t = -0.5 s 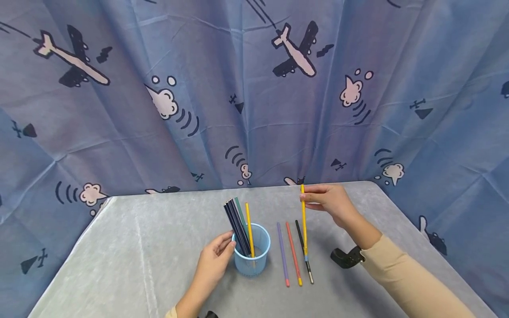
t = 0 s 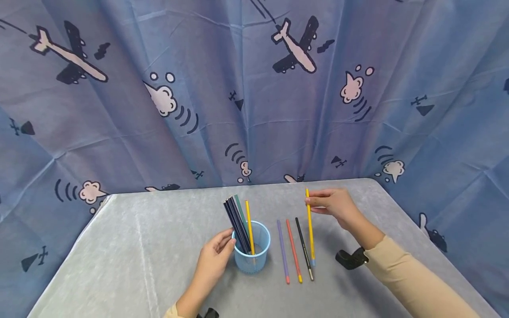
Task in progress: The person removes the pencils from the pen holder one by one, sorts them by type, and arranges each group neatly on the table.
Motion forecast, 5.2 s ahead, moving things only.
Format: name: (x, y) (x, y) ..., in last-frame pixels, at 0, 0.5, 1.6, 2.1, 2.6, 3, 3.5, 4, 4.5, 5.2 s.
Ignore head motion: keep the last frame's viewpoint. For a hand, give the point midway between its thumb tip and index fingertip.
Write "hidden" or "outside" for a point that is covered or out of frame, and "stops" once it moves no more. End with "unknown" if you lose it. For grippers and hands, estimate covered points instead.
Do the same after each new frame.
yellow pencil with blue eraser: (310, 228) (316, 234) (317, 245) (316, 247) stops
right hand: (314, 197) (317, 205) (317, 219) (315, 223) (314, 223) (314, 225) (314, 216) (292, 206) (269, 207) (255, 207)

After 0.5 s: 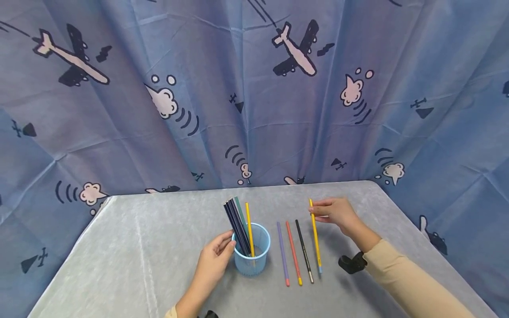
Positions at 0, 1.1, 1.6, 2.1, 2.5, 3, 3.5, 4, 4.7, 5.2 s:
yellow pencil with blue eraser: (316, 236) (317, 248) (316, 250) stops
right hand: (317, 207) (317, 221) (316, 225) (314, 225) (314, 227) (314, 218) (292, 208) (269, 209) (255, 209) (255, 208)

